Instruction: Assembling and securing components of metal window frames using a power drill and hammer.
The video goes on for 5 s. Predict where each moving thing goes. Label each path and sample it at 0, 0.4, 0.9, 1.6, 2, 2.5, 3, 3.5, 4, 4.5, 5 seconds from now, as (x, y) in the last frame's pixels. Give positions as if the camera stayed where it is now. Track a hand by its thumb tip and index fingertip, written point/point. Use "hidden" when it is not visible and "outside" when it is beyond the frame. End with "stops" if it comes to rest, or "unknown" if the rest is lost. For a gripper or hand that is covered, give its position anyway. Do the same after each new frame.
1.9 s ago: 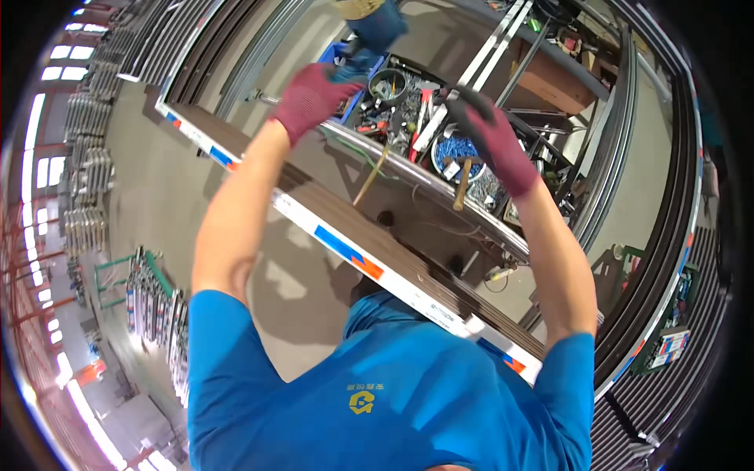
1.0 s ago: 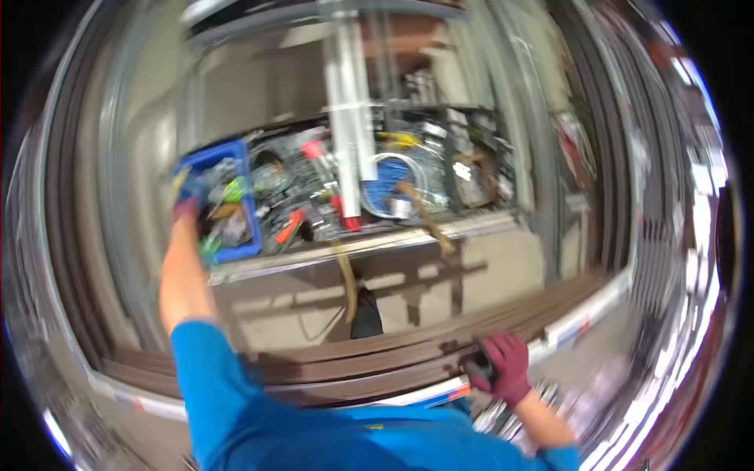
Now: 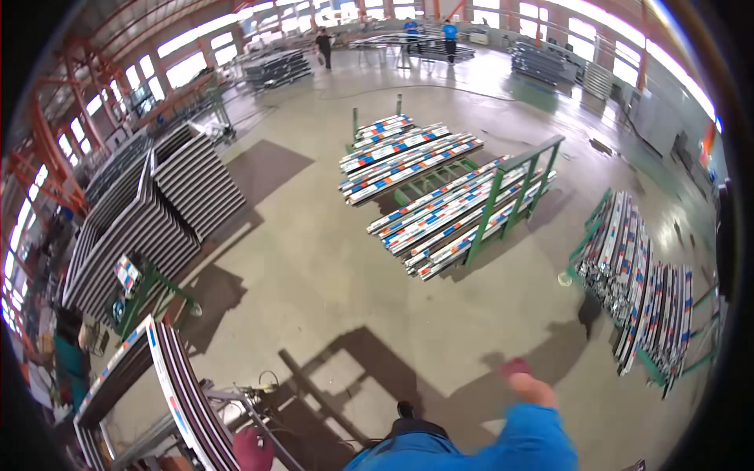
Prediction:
brown aluminum profile with white printed film: hidden hidden hidden (662, 304) (662, 304) (661, 301) (678, 294) (683, 302) (693, 304) (682, 325) (600, 399)
left hand: (272, 440)/(263, 431) (412, 409)/(411, 403) (503, 417)/(500, 411) (531, 384)/(523, 384) (582, 338)/(576, 341) (586, 374)/(578, 376) (587, 413)/(581, 418) (613, 416)/(603, 416) (702, 333)/(701, 309) (683, 356)/(677, 354) (615, 435)/(607, 429)
right hand: (507, 369)/(509, 369) outside/(535, 470) outside (581, 440)/(574, 445) (623, 382)/(620, 387) (621, 363)/(622, 368) (643, 350)/(641, 356) (672, 323)/(667, 323) (700, 306)/(695, 307) (662, 327)/(669, 304) (644, 351)/(639, 342)

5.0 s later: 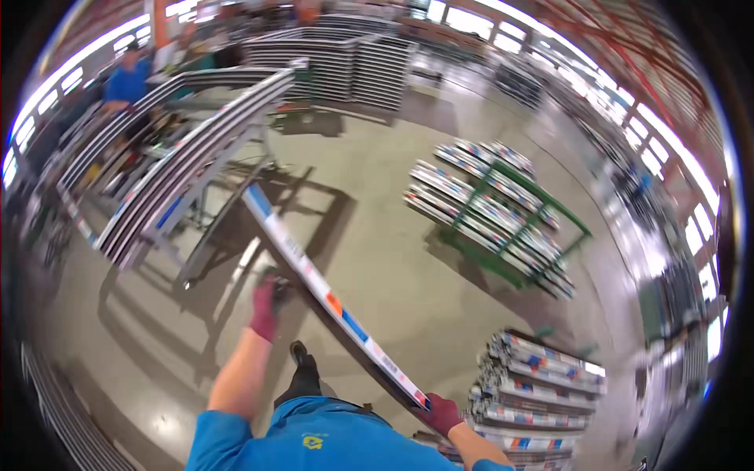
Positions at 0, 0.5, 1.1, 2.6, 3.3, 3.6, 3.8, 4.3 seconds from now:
brown aluminum profile with white printed film: (333, 304) (245, 174) (223, 119) (212, 82) stops
left hand: (281, 281)/(292, 278) (269, 200)/(276, 205) (255, 208)/(257, 211) (229, 118)/(235, 121) (231, 115)/(230, 117) (223, 101)/(226, 105) stops
right hand: (416, 413)/(427, 402) (332, 310)/(339, 280) (264, 164)/(265, 165) (214, 100)/(211, 107) (215, 98)/(213, 103) (217, 99)/(214, 106) (231, 107)/(229, 114) (241, 103)/(240, 109)

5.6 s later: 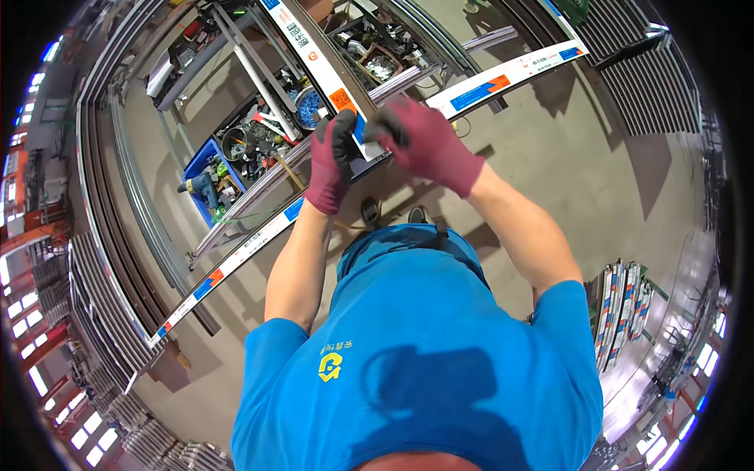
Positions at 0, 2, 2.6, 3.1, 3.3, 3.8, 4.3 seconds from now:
brown aluminum profile with white printed film: (316, 59) (347, 31) stops
black and silver pneumatic screwdriver: hidden (274, 154) (331, 157) (395, 191) hidden hidden hidden
left hand: (346, 116)/(353, 137) (275, 153)/(272, 159) (333, 163)/(329, 163) (313, 116)/(315, 116) (318, 115)/(318, 117) (308, 109)/(310, 108) (305, 106)/(307, 108)
right hand: (380, 132)/(374, 123) (453, 239)/(441, 243) (335, 192)/(342, 163) (380, 217)/(385, 202) (393, 236)/(399, 224) (410, 262)/(416, 256) (419, 267)/(427, 263)

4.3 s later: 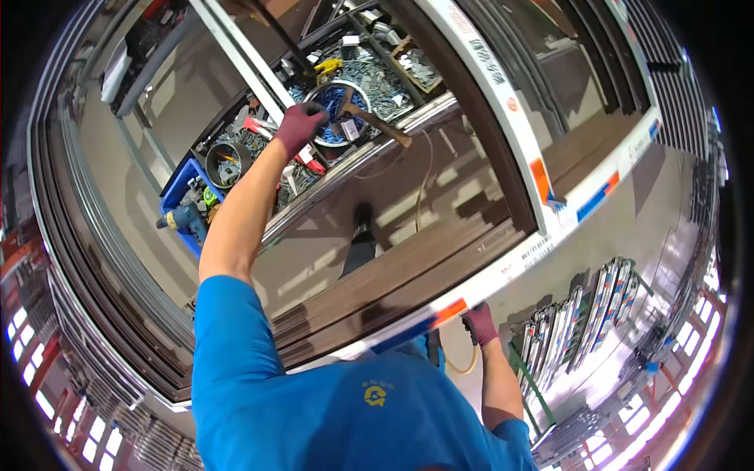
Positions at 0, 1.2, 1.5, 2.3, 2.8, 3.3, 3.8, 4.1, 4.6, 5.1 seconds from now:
black and silver pneumatic screwdriver: hidden (537, 340) (538, 338) (537, 303) (536, 299) (542, 300) (543, 292) (546, 286) (542, 278) (552, 312)
blue screw: hidden (548, 325) (553, 317) (537, 241) (546, 248) (556, 257) (555, 251) (555, 251) hidden hidden
left hand: (327, 116)/(328, 118) (551, 331)/(552, 320) (555, 325)/(552, 315) (488, 193)/(475, 179) (495, 177)/(469, 177) (509, 186)/(480, 179) (490, 174)/(469, 167) (486, 175)/(466, 170) (505, 182)/(477, 180) (498, 232)/(514, 200)
right hand: (460, 310)/(466, 303) (530, 370)/(540, 337) (529, 364)/(547, 333) (532, 338)/(539, 298) (531, 333)/(540, 297) (535, 335)/(541, 296) (537, 325)/(545, 290) (539, 318)/(553, 278) (534, 310)/(549, 273) (543, 346)/(554, 310)

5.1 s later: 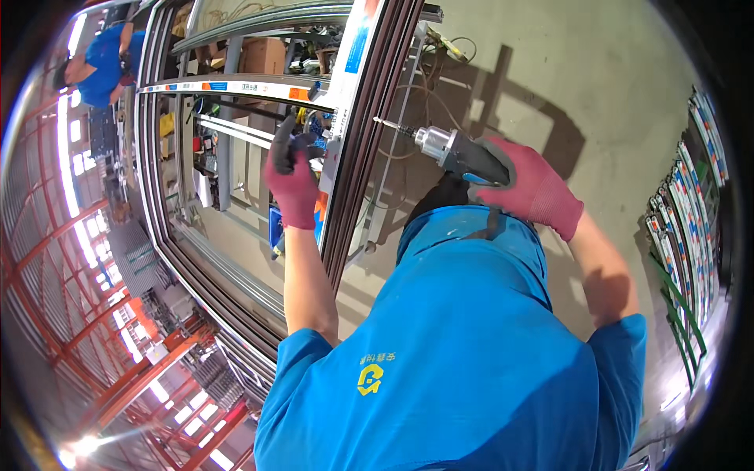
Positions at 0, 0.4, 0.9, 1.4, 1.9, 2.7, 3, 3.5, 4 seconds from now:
black and silver pneumatic screwdriver: (457, 153) (453, 165) (455, 169) (466, 168) (457, 139) (449, 136) (442, 128) (444, 129) (431, 124)
blue screw: hidden (350, 140) (364, 146) (377, 141) (373, 106) stops
left hand: (300, 145)/(293, 124) (342, 153)/(347, 136) (350, 158)/(360, 141) (367, 142)/(373, 138) (302, 105)/(319, 111) (335, 100)/(334, 107) stops
right hand: (483, 199)/(478, 149) (482, 214)/(476, 158) (484, 211)/(478, 153) (493, 211)/(488, 152) (478, 176)/(479, 129) (472, 169)/(472, 124) (466, 159)/(464, 114) (466, 157)/(465, 112) (456, 152)/(451, 108)

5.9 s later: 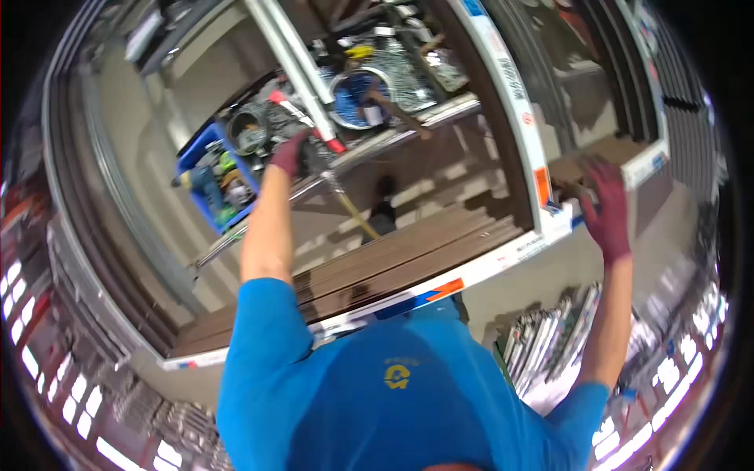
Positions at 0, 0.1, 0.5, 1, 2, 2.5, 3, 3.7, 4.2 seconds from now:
black and silver pneumatic screwdriver: (309, 148) (264, 174) (279, 152) (279, 152) (279, 152) (279, 152) (279, 152) hidden hidden
short white bar: hidden hidden hidden (509, 28) (353, 46) (353, 46) (353, 46) hidden hidden
long dark metal strip: hidden hidden (300, 17) (300, 17) outside outside hidden (610, 99) (606, 115)
left hand: (301, 141)/(306, 146) (291, 160)/(290, 155) (314, 201)/(299, 175) (416, 310)/(390, 265) (429, 323)/(390, 286) (419, 314)/(392, 274) (535, 62)/(514, 44) (454, 54)/(403, 34) (452, 10)/(374, 1)
right hand: (586, 185)/(587, 167) (560, 175)/(561, 163) (558, 178)/(556, 165) (526, 14)/(528, 29) (307, 65)/(310, 53) (416, 38)/(412, 39) (577, 178)/(556, 163) (482, 64)/(467, 59) (497, 95)/(483, 73)

